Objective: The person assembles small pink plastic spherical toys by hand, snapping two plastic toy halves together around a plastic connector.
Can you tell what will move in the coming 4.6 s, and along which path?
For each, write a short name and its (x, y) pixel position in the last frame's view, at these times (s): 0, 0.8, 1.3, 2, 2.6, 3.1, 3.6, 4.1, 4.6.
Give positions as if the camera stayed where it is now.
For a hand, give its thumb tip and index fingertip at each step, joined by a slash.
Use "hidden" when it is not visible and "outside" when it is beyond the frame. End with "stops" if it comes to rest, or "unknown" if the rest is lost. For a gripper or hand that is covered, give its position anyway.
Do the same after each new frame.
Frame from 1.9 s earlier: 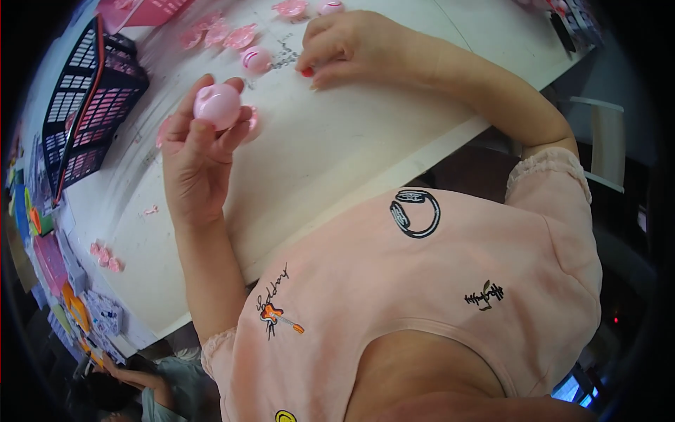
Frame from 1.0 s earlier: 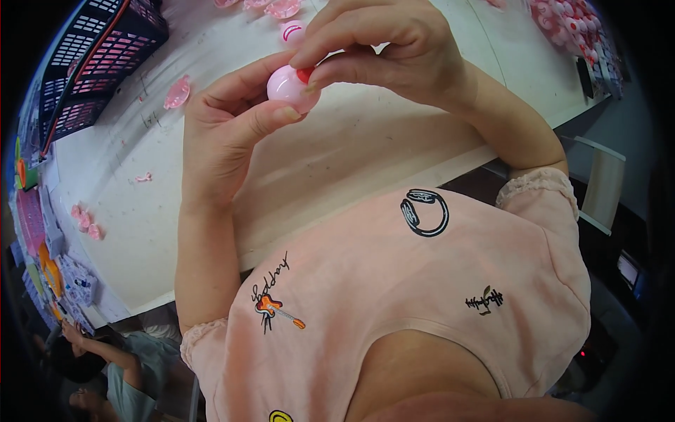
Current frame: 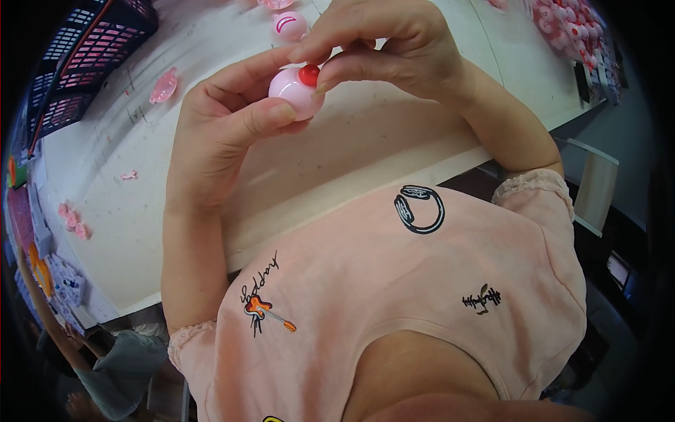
pink ball toy: (296, 93) (294, 92) (293, 89) (251, 59) (257, 63) (250, 58) (218, 83) (191, 85) (216, 73)
small red cap: (309, 75) (303, 76) (295, 68) (217, 64) (222, 66) (220, 64) hidden hidden hidden
left hand: (295, 100)/(298, 59) (296, 100)/(296, 62) (282, 90)/(296, 59) (235, 65)/(232, 21) (265, 79)/(239, 31) (247, 60)/(245, 27) (207, 86)/(218, 49) (166, 98)/(183, 62) (195, 76)/(220, 36)
right hand: (331, 85)/(309, 56) (324, 84)/(302, 62) (313, 70)/(299, 59) (300, 69)/(296, 60) (301, 76)/(299, 60) (306, 37)/(306, 31) unknown

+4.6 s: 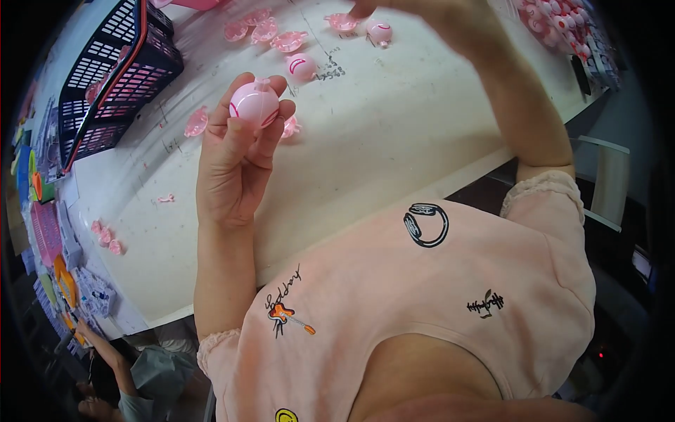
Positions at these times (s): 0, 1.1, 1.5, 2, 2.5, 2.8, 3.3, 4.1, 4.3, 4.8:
pink ball toy: (254, 104) (288, 102) (291, 102) (291, 103) (288, 101) (297, 107) (299, 115) hidden hidden hidden
red cap with stem: hidden (314, 81) (320, 84) (316, 83) (314, 81) (324, 92) (322, 101) hidden hidden hidden
left hand: (238, 108)/(255, 71) (293, 112)/(287, 71) (304, 119)/(288, 71) (307, 123)/(288, 72) (303, 118)/(286, 73) (312, 125)/(296, 75) (309, 132)/(299, 84) (267, 102)/(267, 69) (291, 118)/(294, 90) (358, 163)/(371, 145)
right hand: outside (339, 84)/(330, 72) (341, 92)/(333, 74) (340, 84)/(330, 70) (335, 80)/(329, 69) (335, 93)/(348, 88) (338, 108)/(344, 100) unknown

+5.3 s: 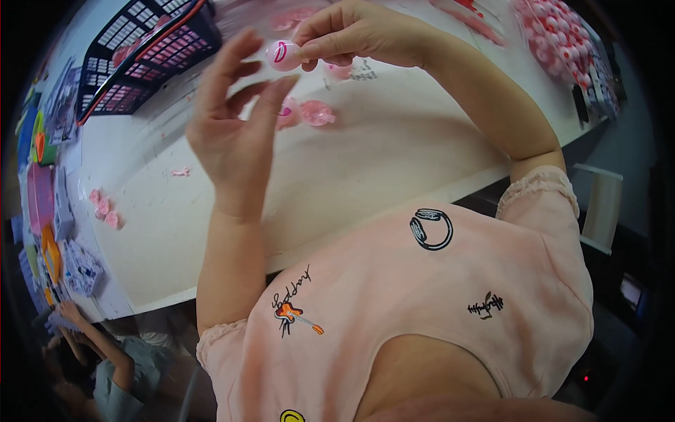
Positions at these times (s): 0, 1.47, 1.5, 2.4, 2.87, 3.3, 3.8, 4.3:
pink toy half shell: (283, 55) (311, 86) (312, 83) (325, 92) stops
pink toy half shell: (317, 113) (255, 71) (255, 69) (250, 67) (254, 77) (244, 74) (253, 77) (287, 81)
pink toy half shell: (304, 31) (304, 31) (304, 31) (303, 12) (311, 55) stops
left hand: (294, 82)/(260, 39) (239, 65)/(245, 46) (240, 66)/(249, 48) (236, 65)/(243, 48) (245, 72)/(250, 55) (228, 77)/(236, 57) (239, 76)/(247, 56) (278, 78)/(284, 56)
right hand: (294, 59)/(294, 69) (324, 83)/(321, 94) (324, 78)/(321, 92) (300, 18)/(296, 12) (297, 5)/(297, 5) outside outside (408, 50)/(413, 36)

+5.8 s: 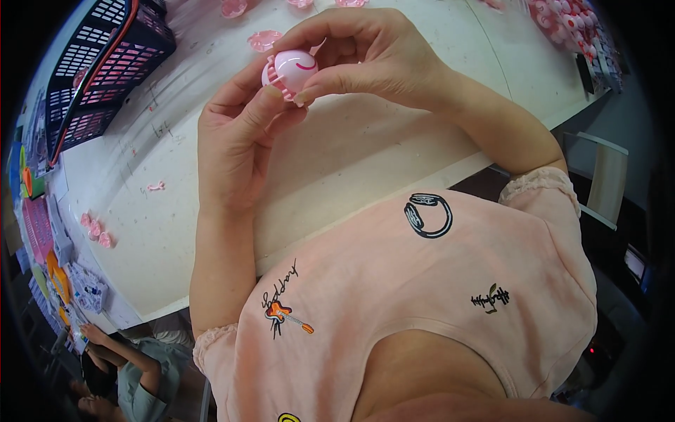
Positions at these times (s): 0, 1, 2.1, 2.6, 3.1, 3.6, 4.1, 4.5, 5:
pink toy half shell: (274, 78) (279, 82) (282, 92) (279, 83) (273, 95) (275, 74) (281, 78) (276, 85) (279, 93)
pink toy half shell with printed curve: (296, 72) (301, 82) (296, 90) (301, 82) (291, 92) (293, 73) (308, 76) (307, 81) (302, 93)
left hand: (272, 88)/(275, 53) (291, 91)/(282, 53) (299, 98)/(276, 53) (283, 98)/(272, 59) (288, 99)/(282, 72) (280, 94)/(285, 57) (287, 93)/(283, 57) (290, 101)/(281, 55) (297, 108)/(287, 65)
right hand: (308, 95)/(278, 51) (315, 94)/(288, 68) (301, 98)/(284, 74) (315, 101)/(289, 60) (298, 103)/(289, 84) (306, 97)/(284, 58) (322, 89)/(299, 48) (328, 99)/(302, 50) (322, 105)/(295, 61)

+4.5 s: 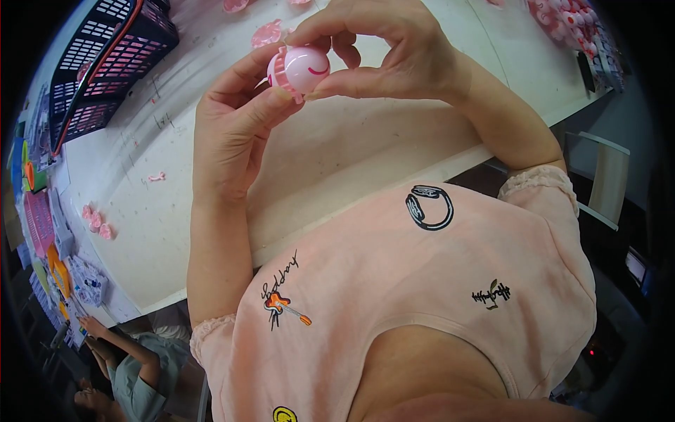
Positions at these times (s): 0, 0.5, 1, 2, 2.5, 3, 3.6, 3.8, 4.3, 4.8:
pink toy half shell: (277, 74) (281, 82) (276, 79) (262, 71) (261, 74) (257, 72) (260, 70) (258, 62) (257, 64) (265, 63)
pink toy half shell with printed curve: (307, 69) (302, 80) (322, 60) (348, 38) stops
pink toy half shell: outside outside outside outside outside outside outside outside (279, 48) (282, 52)
left hand: (291, 89)/(283, 46) (297, 96)/(289, 56) (285, 89)/(266, 58) (257, 75)/(256, 50) (257, 78)/(254, 50) (254, 76)/(254, 49) (257, 75)/(254, 45) (259, 71)/(253, 35) (265, 80)/(251, 36) (277, 81)/(261, 34)
right hand: (327, 86)/(303, 39) (321, 92)/(295, 49) (308, 66)/(291, 32) (343, 23)/(347, 31) outside outside (330, 0)/outside (315, 1)/outside (298, 63)/(277, 28) (296, 69)/(277, 38)

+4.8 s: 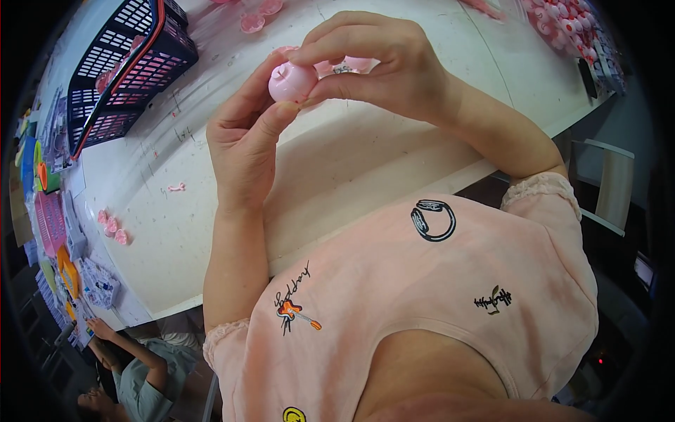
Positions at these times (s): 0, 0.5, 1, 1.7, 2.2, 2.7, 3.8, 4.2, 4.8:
pink toy half shell: (284, 85) (278, 82) (287, 88) (280, 86) (284, 90) (277, 101) (259, 98) (272, 95) (285, 95)
pink toy half shell: (301, 77) (299, 73) (304, 79) (306, 71) (298, 82) (296, 94) (273, 96) (287, 90) (298, 90)
left hand: (296, 103)/(279, 57) (287, 94)/(277, 57) (297, 100)/(281, 59) (282, 92)/(277, 57) (292, 101)/(280, 60) (287, 107)/(276, 75) (245, 105)/(247, 77) (258, 101)/(268, 70) (273, 96)/(285, 65)
right hand: (313, 92)/(296, 64) (309, 94)/(290, 69) (317, 94)/(300, 63) (318, 87)/(296, 62) (319, 105)/(299, 65) (312, 115)/(294, 80) outside (365, 28)/(364, 24) (369, 30)/(367, 21)

